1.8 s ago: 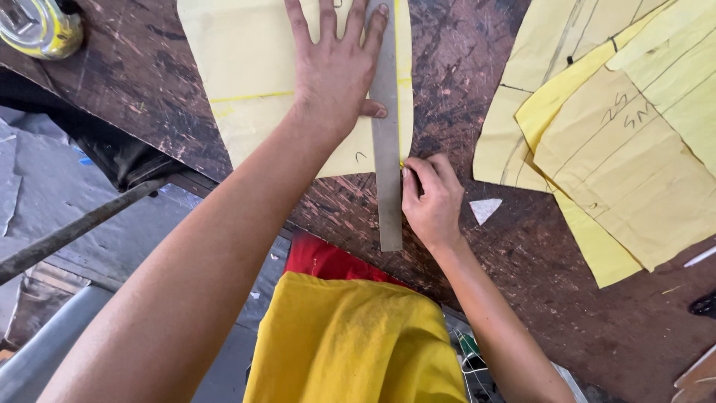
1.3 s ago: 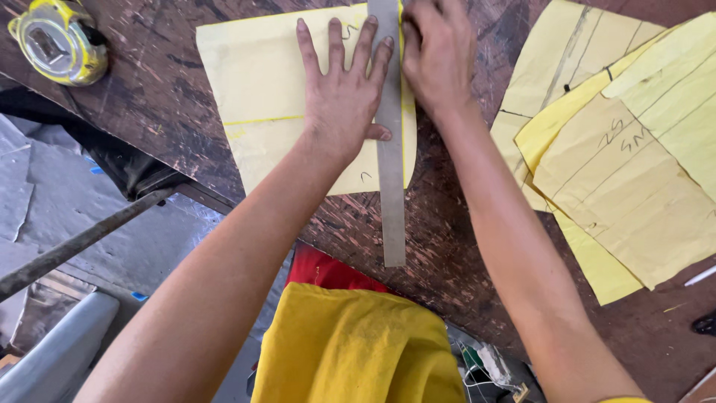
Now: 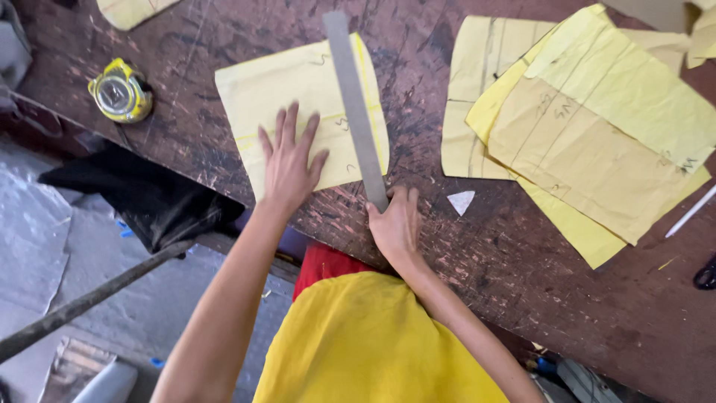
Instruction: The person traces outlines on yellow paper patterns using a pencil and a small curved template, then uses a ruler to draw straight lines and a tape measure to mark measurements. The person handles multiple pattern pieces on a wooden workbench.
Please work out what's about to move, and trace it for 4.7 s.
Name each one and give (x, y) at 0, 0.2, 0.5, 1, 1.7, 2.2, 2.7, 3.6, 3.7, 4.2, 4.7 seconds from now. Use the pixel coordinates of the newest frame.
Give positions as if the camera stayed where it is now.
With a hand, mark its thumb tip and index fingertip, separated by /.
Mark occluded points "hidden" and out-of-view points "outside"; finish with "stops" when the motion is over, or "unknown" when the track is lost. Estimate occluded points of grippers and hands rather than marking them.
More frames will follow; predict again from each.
long gray ruler: (356, 112) (348, 107) (480, 103) (601, 148) (565, 132) stops
squarish yellow paper pattern with yellow lines: (304, 121) (303, 114) (313, 127) (338, 134) (330, 130) (336, 133) stops
oval template with red cross lines: (134, 2) (134, 2) (134, 2) (134, 2) (134, 2) (134, 2) outside (309, 83) (337, 95) (339, 92) (345, 81)
small yellow marking crayon: hidden hidden (497, 189) hidden hidden hidden hidden hidden hidden (399, 100) (407, 104)
left hand: (328, 148)/(315, 108) (324, 164)/(309, 128) (348, 170)/(322, 138) (360, 182)/(340, 134) (274, 140)/(274, 91) (188, 54)/(172, 10) (121, 17)/outside (301, 118)/(311, 54) (329, 130)/(345, 70) (311, 114)/(309, 68) (318, 108)/(321, 67)
right hand: (369, 205)/(391, 193) (377, 195)/(391, 190) (480, 190)/(487, 184) (584, 211)/(589, 210) (368, 139)/(400, 104) (389, 148)/(424, 122) (414, 193)/(445, 178) (410, 183)/(434, 162) (398, 166)/(419, 142) (370, 131)/(392, 98) (378, 129)/(400, 98)

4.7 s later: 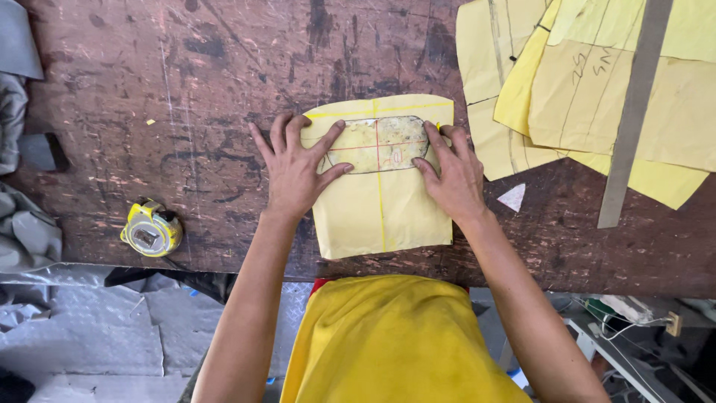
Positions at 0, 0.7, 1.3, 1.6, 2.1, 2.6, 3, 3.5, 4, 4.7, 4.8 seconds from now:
squarish yellow paper pattern with yellow lines: (380, 179) (380, 179) (391, 185) (396, 205) (394, 174) stops
oval template with red cross lines: (376, 146) (426, 47) (453, 36) stops
yellow tape measure: (151, 229) (160, 220) (320, 314) (422, 321) (463, 290) (457, 244) (421, 226) (419, 216) (416, 211) stops
small yellow marking crayon: (439, 129) (511, 60) (447, 140) (453, 169) (462, 176) (470, 184) (465, 160) (457, 130) (450, 101) (423, 102) (419, 102)
left hand: (351, 169)/(340, 127) (193, 217)/(128, 196) (320, 313)/(306, 271) (441, 323)/(401, 277) (491, 287)/(448, 259) (480, 235)/(435, 208) (435, 215)/(408, 184) (433, 205)/(402, 178) (427, 199)/(395, 174) stops
right hand: (416, 163)/(429, 125) (496, 56)/(502, 54) (418, 188)/(437, 139) (437, 194)/(441, 172) (486, 200)/(477, 202) (455, 205)/(451, 202) (405, 116)/(406, 109) (437, 106)/(430, 87) (439, 108)/(439, 98) (397, 105)/(385, 101) (387, 110)/(379, 105)

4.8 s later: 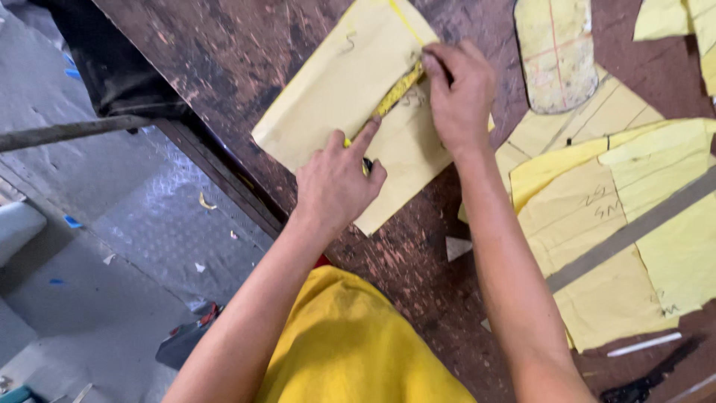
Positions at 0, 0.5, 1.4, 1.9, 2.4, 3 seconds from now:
yellow tape measure: (360, 161) (356, 164) (352, 177) stops
small yellow marking crayon: (455, 86) (444, 66) (486, 119) (476, 117) (400, 126) (398, 127)
left hand: (377, 165)/(373, 119) (371, 169)/(369, 120) (367, 186)/(364, 136) (367, 184)/(364, 135) (369, 183)/(369, 135) (370, 188)/(369, 139)
right hand: (430, 60)/(430, 47) (431, 62)/(433, 48) (485, 124)/(480, 108) (478, 122)/(478, 115) (405, 131)/(404, 121) (405, 130)/(405, 124)

